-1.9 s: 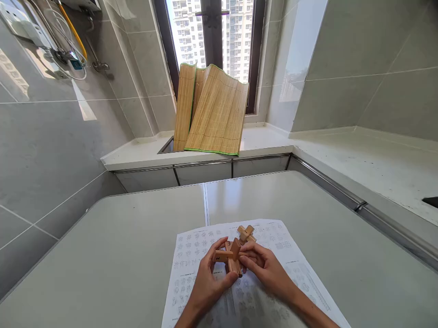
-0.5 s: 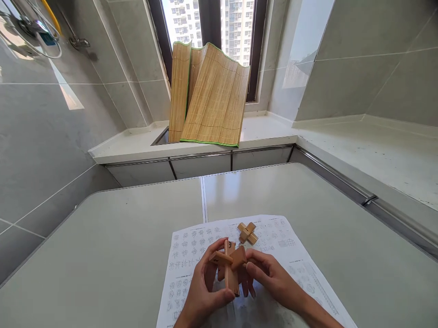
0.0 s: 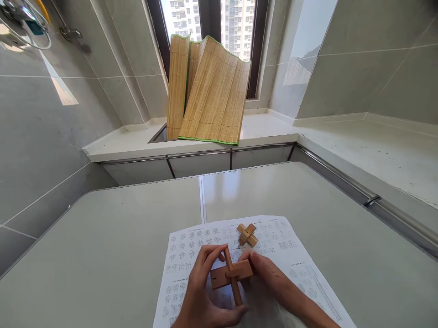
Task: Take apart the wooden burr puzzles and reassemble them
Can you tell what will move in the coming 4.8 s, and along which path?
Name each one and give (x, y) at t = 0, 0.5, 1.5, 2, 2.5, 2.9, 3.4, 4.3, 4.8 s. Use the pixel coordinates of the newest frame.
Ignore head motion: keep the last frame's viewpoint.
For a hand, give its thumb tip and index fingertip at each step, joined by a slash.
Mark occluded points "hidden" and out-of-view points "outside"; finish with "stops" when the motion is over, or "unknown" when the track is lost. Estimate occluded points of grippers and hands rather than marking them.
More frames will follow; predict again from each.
flat brown puzzle piece with narrow notch: (233, 273) (239, 267) (240, 268) (240, 268) (238, 263) (233, 260) (225, 254) (222, 266) (223, 268)
flat brown puzzle piece with wide notch: (224, 275) (225, 269) (223, 271) (223, 272) (222, 268) (221, 265) (232, 264) (231, 274) (232, 276)
flat brown puzzle piece with closed slot: (233, 281) (235, 273) (233, 279) (234, 277) (233, 274) (231, 270) (229, 276) (232, 281) (232, 284)
left hand: (243, 305)/(228, 246) (243, 296)/(228, 243) (244, 315)/(228, 247) (246, 309)/(225, 247) (244, 300)/(225, 246) (240, 287)/(225, 244) (223, 264)/(237, 265) (248, 302)/(229, 249) (245, 295)/(225, 251)
right hand: (249, 252)/(239, 272) (243, 257)/(240, 269) (243, 272)/(242, 294) (242, 266)/(238, 280) (242, 264)/(237, 283) (241, 259)/(244, 281) (237, 272)/(238, 253) (233, 280)/(231, 289) (231, 294)/(225, 306)

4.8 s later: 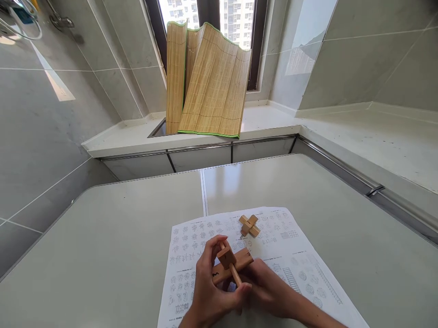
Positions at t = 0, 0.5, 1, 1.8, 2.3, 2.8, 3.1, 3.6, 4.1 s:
flat brown puzzle piece with narrow notch: (226, 257) (224, 254) (232, 252) (234, 253) (229, 251) (186, 232) (185, 233) (180, 238) (180, 238)
flat brown puzzle piece with wide notch: (235, 264) (232, 261) (222, 265) (225, 236) (238, 221) (227, 236) (226, 236) (226, 241) (225, 247)
flat brown puzzle piece with closed slot: (234, 272) (231, 270) (235, 267) (241, 236) (245, 230) (232, 241) (230, 241) (230, 246) (229, 255)
left hand: (247, 282)/(227, 241) (243, 278)/(226, 238) (248, 282)/(224, 234) (236, 257)/(233, 252) (223, 247)/(221, 251) (185, 232)/(184, 234) (186, 233)/(183, 237) (213, 241)/(220, 242) (216, 242)/(221, 255)
right hand: (234, 281)/(228, 293) (241, 271)/(233, 274) (243, 251)/(255, 281) (244, 246)/(244, 266) (251, 235)/(248, 252) (239, 244)/(238, 263) (237, 245)/(238, 263) (238, 249)/(239, 268) (239, 259)/(228, 240)

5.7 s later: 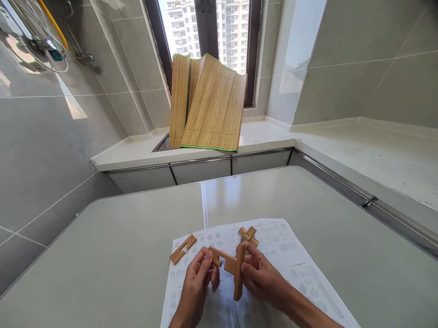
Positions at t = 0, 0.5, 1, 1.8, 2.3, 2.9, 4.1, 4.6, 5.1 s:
flat brown puzzle piece with wide notch: (225, 259) (225, 262) (226, 260) (213, 264) (221, 283) (217, 281) (182, 270) stops
flat brown puzzle piece with closed slot: (239, 272) (239, 274) (239, 273) (238, 275) (232, 281) (224, 280) (198, 257) stops
left hand: (212, 252)/(212, 270) (216, 256)/(218, 271) (216, 253)/(217, 268) (202, 247)/(203, 265) (219, 262)/(219, 256) (227, 290)/(233, 259) (216, 297)/(226, 285) outside/(232, 317) (235, 324)/(241, 309)
right hand: (241, 263)/(233, 255) (241, 256)/(238, 259) (245, 257)/(241, 263) (237, 259)/(235, 261) (232, 264)/(228, 258) (236, 266)/(231, 270) (241, 268)/(238, 275) (263, 264)/(263, 259) (252, 250)/(250, 257)

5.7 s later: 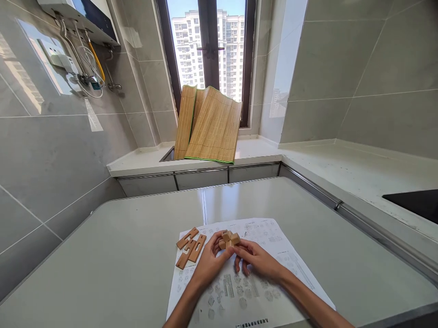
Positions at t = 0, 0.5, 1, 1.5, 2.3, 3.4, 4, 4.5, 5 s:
pale notched wooden puzzle block: (230, 241) (225, 246) (226, 237) (230, 245) (224, 237) (225, 244) (218, 235) stops
pale notched wooden puzzle block: (224, 243) (219, 244) (220, 244) (222, 248) (218, 244) (224, 232) (223, 235) (221, 239) (221, 242)
pale wooden key block with marked end: (229, 237) (223, 238) (229, 244) (229, 241) (222, 235) (232, 227) (229, 228) (227, 235) (230, 240)
left hand: (233, 246)/(230, 233) (230, 251)/(226, 232) (231, 249)/(223, 230) (232, 252)/(229, 235) (227, 244)/(220, 228) (230, 257)/(224, 238) (223, 248)/(217, 228) (221, 243)/(222, 240) (223, 243)/(224, 242)
right hand: (234, 247)/(225, 250) (227, 251)/(221, 251) (230, 244)/(222, 251) (227, 252)/(233, 247) (228, 243)/(229, 243) (234, 230)/(230, 230) (233, 233)/(230, 233) (231, 238)/(228, 240) (235, 244)/(230, 249)

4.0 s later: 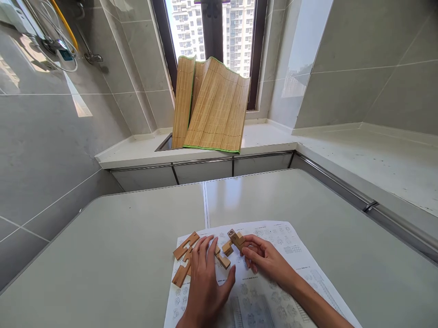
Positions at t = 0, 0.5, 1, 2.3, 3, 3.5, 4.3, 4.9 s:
flat brown puzzle piece with narrow notch: (185, 245) (185, 245) (185, 245) (185, 245) (185, 245) (185, 245) (180, 242) (177, 242)
flat brown puzzle piece with wide notch: (183, 271) (183, 271) (183, 271) (183, 271) (183, 271) (183, 271) (172, 272) (173, 264)
pale notched wooden puzzle block: (222, 258) (222, 258) (222, 258) (222, 258) (222, 258) (226, 257) (210, 269) (203, 260)
pale notched wooden puzzle block: (229, 248) (226, 255) (226, 259) (210, 248) (218, 260) (220, 263) (205, 274) (198, 267)
pale wooden key block with marked end: (236, 239) (233, 248) (238, 259) (239, 241) (236, 251) (233, 256) (215, 263) (209, 256)
left hand: (229, 265)/(221, 239) (226, 260)/(228, 257) (229, 263)/(230, 261) (212, 252)/(208, 257) (218, 264)/(216, 266) (226, 273)/(221, 252) (219, 269)/(219, 255) (237, 285)/(238, 297)
right hand: (242, 248)/(237, 244) (240, 257)/(235, 255) (246, 270)/(238, 271) (242, 250)/(247, 250) (244, 257)/(246, 257) (239, 271)/(234, 260) (244, 272)/(227, 261) (244, 259)/(234, 262)

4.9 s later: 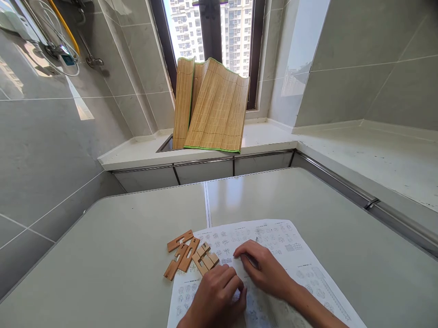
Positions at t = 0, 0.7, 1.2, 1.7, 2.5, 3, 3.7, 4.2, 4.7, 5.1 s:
flat brown puzzle piece with wide notch: (176, 262) (176, 262) (176, 262) (176, 262) (176, 262) (176, 262) (176, 262) (178, 259) (180, 253) (176, 252)
left hand: (239, 282)/(240, 294) (242, 293)/(244, 306) (242, 296)/(244, 305) (241, 294)/(244, 307) (241, 295)/(244, 307) (241, 295)/(243, 307) (243, 295)/(243, 307) (190, 254)/(186, 261) (189, 259)/(185, 245) (188, 258)/(179, 250)

